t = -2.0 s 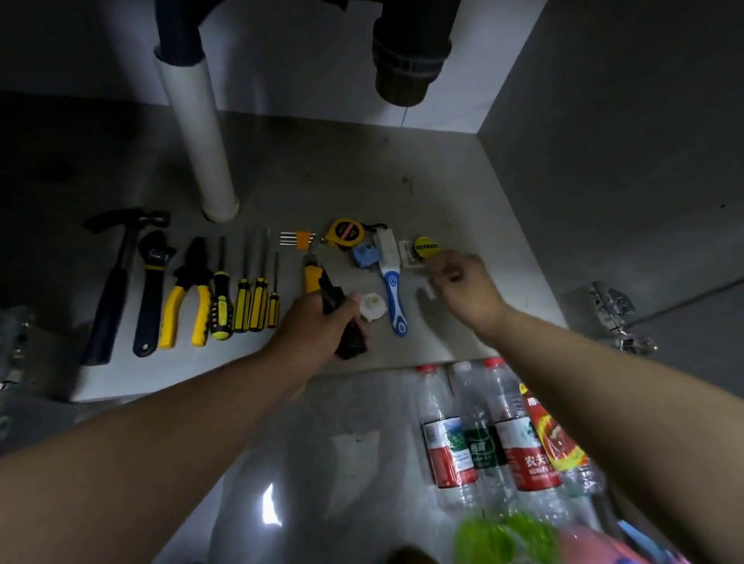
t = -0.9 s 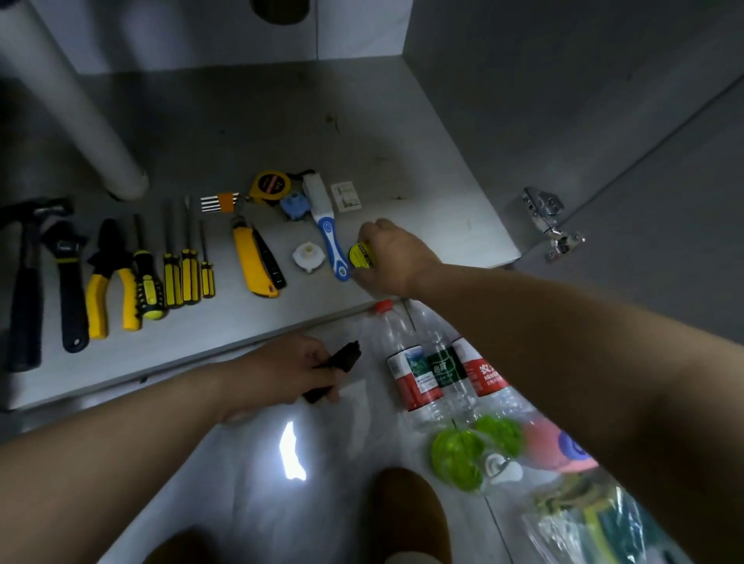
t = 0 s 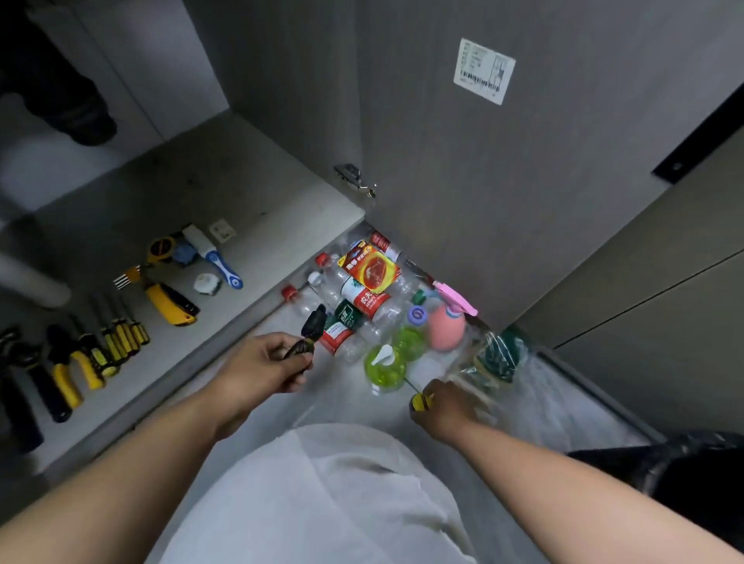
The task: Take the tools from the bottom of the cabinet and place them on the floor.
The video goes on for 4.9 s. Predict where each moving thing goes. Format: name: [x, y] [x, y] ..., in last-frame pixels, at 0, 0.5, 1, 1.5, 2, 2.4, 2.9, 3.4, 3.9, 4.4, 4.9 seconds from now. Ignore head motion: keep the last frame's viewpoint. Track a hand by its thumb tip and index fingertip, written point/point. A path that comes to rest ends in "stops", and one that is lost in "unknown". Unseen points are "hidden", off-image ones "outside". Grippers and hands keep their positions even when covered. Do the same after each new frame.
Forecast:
black bundled cable: [308, 334] [310, 373] [321, 374] stops
yellow utility knife: [167, 303] [167, 303] [167, 303] [167, 303] [162, 296] [161, 304] [217, 415] [224, 406] [216, 407] stops
blue and white brush: [213, 256] [213, 256] [213, 256] [213, 256] [209, 254] [232, 264] [270, 390] [251, 389] stops
small white tape measure: [207, 283] [207, 283] [207, 283] [207, 283] [207, 283] [207, 283] [207, 283] [207, 283] [201, 287] [236, 350] [273, 357]
thick black and yellow screwdriver: [95, 351] [95, 351] [95, 351] [95, 351] [95, 351] [95, 351] [95, 351] [95, 351] [80, 339] [98, 341] [116, 363]
left hand: [307, 360]/[310, 361] [310, 394]/[312, 397] [251, 394]/[256, 390] [169, 355]/[173, 350] [179, 312]/[169, 292] [181, 314]/[171, 306] [224, 441]/[227, 421] [219, 419]/[229, 398] [105, 360]/[85, 339] [115, 358]/[87, 360] [139, 370]/[119, 370]
right hand: [414, 409]/[426, 402] [321, 407]/[324, 413] [323, 374]/[337, 365] [266, 343]/[262, 338] [227, 281]/[233, 265] [245, 294]/[253, 292] [291, 416]/[290, 413] [278, 398]/[277, 393] [202, 305]/[185, 280] [229, 359]/[223, 345] [278, 363]/[263, 349]

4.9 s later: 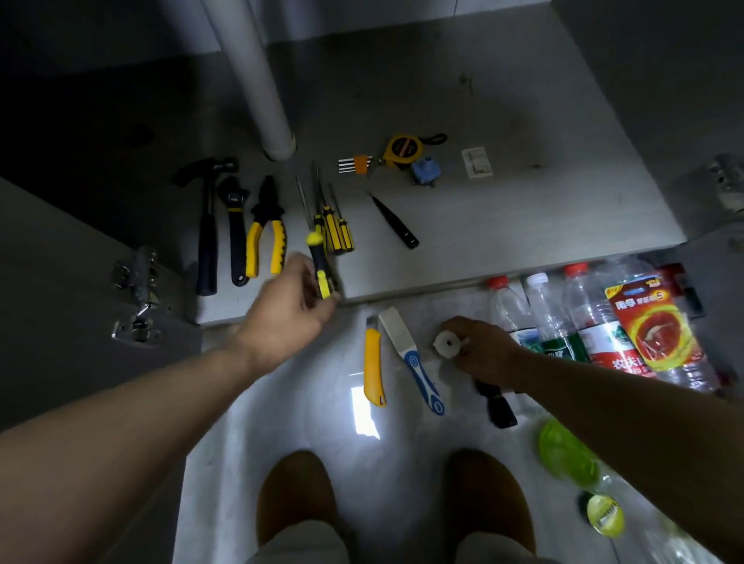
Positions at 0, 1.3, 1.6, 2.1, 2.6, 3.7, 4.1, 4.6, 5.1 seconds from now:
thick black and yellow screwdriver: [320, 266] [344, 379] stops
small blue tape measure: [425, 171] [425, 272] [435, 323] [420, 325] hidden [420, 322] stops
yellow-handled pliers: [266, 227] [264, 220] [272, 238] [334, 369] [319, 367] [312, 374] stops
medium yellow screwdriver: [330, 219] [330, 219] [330, 219] [330, 219] [330, 219] [336, 318] [366, 385] [398, 384] [400, 383]
small yellow screwdriver: [344, 227] [344, 227] [344, 227] [344, 227] [344, 227] [427, 322] [478, 357] [450, 369] [450, 369]
left hand: [337, 289]/[319, 275] [287, 252]/[252, 218] [301, 268]/[259, 246] [335, 416]/[325, 377] [326, 380]/[318, 372] [332, 345]/[327, 333] [366, 428]/[369, 406] [398, 413]/[395, 411] [340, 254]/[338, 220]
right hand: [456, 360]/[444, 329] [413, 286]/[409, 258] [425, 335]/[425, 315] [426, 321]/[426, 320] [418, 314]/[409, 324] [433, 345]/[435, 340] [477, 365]/[480, 352] [456, 350]/[458, 339] [414, 248]/[404, 216]

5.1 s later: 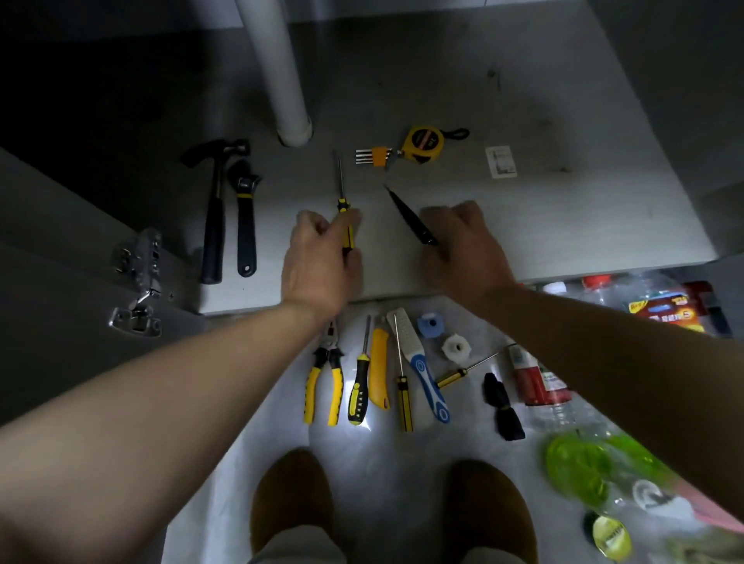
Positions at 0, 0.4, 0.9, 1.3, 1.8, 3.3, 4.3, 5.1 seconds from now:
long yellow screwdriver: [344, 213] [336, 236] [326, 350] [297, 358] [314, 371] [340, 387] stops
black voltage tester pen: [413, 219] [404, 250] [476, 358] [480, 348] [468, 324] [497, 329] stops
hex key set in orange holder: [375, 157] [375, 157] [375, 157] [375, 157] [375, 157] [378, 190] [340, 346] [438, 371]
yellow tape measure: [423, 143] [423, 143] [423, 143] [423, 143] [423, 143] [428, 187] [460, 309] [461, 309]
left hand: [354, 249]/[354, 214] [343, 266]/[346, 259] [308, 397]/[335, 369] [279, 390]/[285, 366] [313, 403]/[314, 369] [375, 193]/[367, 177] [334, 348]/[335, 334] [407, 361]/[410, 363]
right hand: [433, 248]/[424, 214] [420, 261]/[420, 242] [470, 379]/[482, 369] [484, 365]/[493, 345] [458, 356]/[464, 330] [434, 206]/[426, 166] [458, 325]/[473, 304] [443, 382]/[440, 391]

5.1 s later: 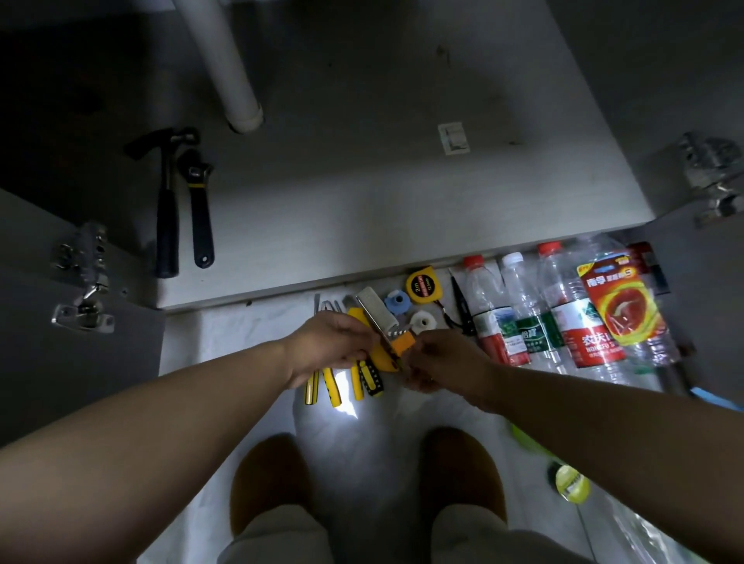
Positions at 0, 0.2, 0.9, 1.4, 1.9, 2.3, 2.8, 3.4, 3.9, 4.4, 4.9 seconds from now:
hex key set in orange holder: [401, 344] [441, 326] [445, 313] [446, 316] stops
black-handled claw hammer: [167, 200] [167, 200] [167, 200] [171, 195] [194, 195] [288, 191] [364, 233] [384, 321] [378, 384] [279, 369] [267, 371]
adjustable wrench: [199, 208] [199, 208] [199, 208] [199, 208] [199, 208] [199, 208] [225, 198] [303, 346] [230, 353] [217, 366] [219, 368]
left hand: [373, 338]/[377, 339] [348, 329]/[354, 330] [317, 334]/[325, 335] [221, 231]/[184, 216] [205, 214]/[197, 204] [282, 235]/[269, 210] [255, 225]/[216, 215] [287, 362]/[290, 389] [219, 371]/[233, 383] [223, 405]/[214, 393] [280, 376]/[279, 380]
right hand: [409, 355]/[406, 364] [446, 332]/[445, 342] [450, 309]/[466, 305] [349, 285]/[341, 295] [288, 240]/[276, 246] [261, 176]/[258, 192] [343, 202]/[343, 225] [353, 290]/[368, 321] [351, 381]/[357, 390] [267, 363]/[275, 365] [280, 384]/[273, 348]

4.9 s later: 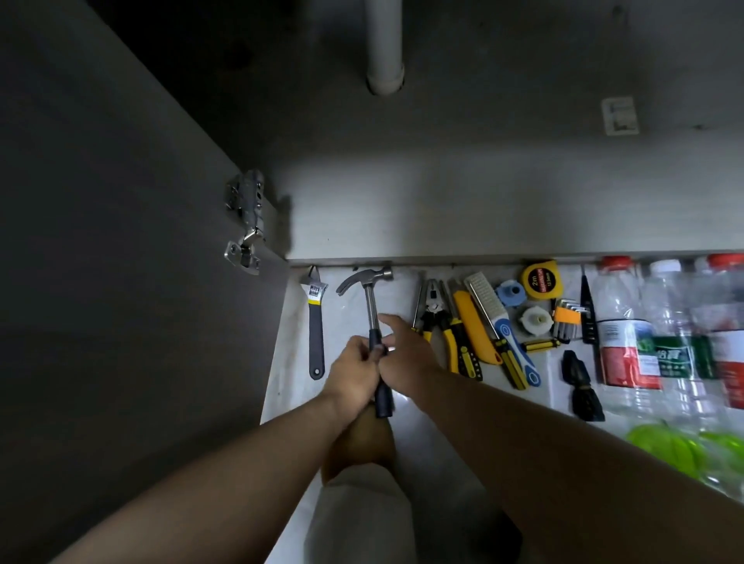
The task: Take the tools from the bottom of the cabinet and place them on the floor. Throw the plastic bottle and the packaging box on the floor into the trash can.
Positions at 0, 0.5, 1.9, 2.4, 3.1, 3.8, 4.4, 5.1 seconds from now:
black-handled claw hammer: [375, 338] [380, 339] hidden [432, 337] stops
red and yellow battery package: outside outside outside [667, 275] outside hidden hidden hidden
red-capped bottle, red and white label: [729, 345] [729, 345] [729, 345] outside outside hidden outside hidden
left hand: [381, 345]/[378, 349] [395, 360]/[372, 339] [684, 347]/[682, 358] [734, 273]/[684, 265] outside unknown
right hand: [381, 352]/[376, 317] [460, 348]/[433, 331] outside outside outside unknown

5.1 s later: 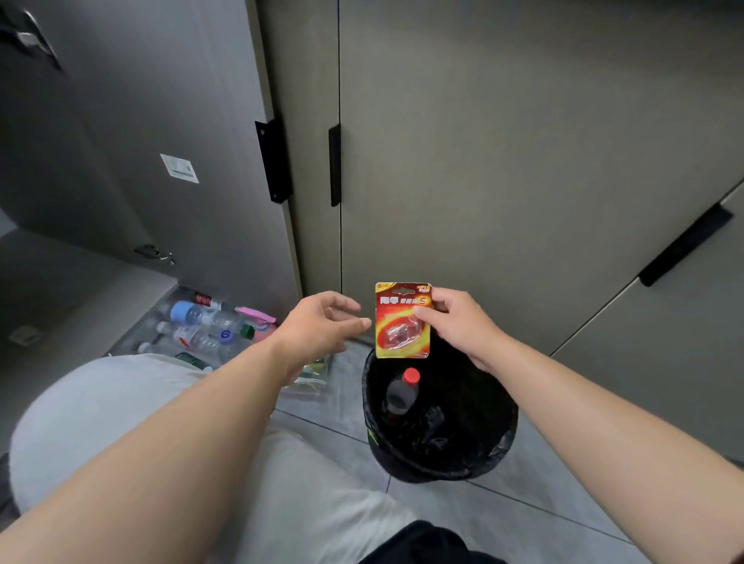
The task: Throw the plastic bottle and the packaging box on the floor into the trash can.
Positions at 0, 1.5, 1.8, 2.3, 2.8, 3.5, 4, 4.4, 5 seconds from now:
red and yellow battery package: [402, 320] hidden hidden hidden hidden [426, 420] stops
red-capped bottle, landscape label: [129, 379] [129, 379] [144, 383] [138, 386] [61, 300] [309, 304] [321, 322] [324, 327] [345, 346]
white-capped bottle, blue label: [200, 316] [200, 316] [202, 317] [192, 322] [160, 274] [416, 322] [426, 405] [400, 415] [385, 414]
left hand: [368, 321]/[360, 313] [142, 386]/[137, 388] [169, 381]/[137, 394] [149, 374]/[149, 378] [102, 316]/[87, 292] [329, 288]/[317, 269] [337, 309]/[329, 291] [338, 310]/[332, 293] [359, 340]/[360, 315]
right hand: [417, 309]/[410, 307] [185, 335]/[190, 309] [192, 334]/[202, 303] [168, 324]/[181, 326] [151, 288]/[135, 263] [407, 310]/[409, 293] [415, 405]/[418, 375] [401, 427]/[391, 392] [378, 335]/[363, 304]

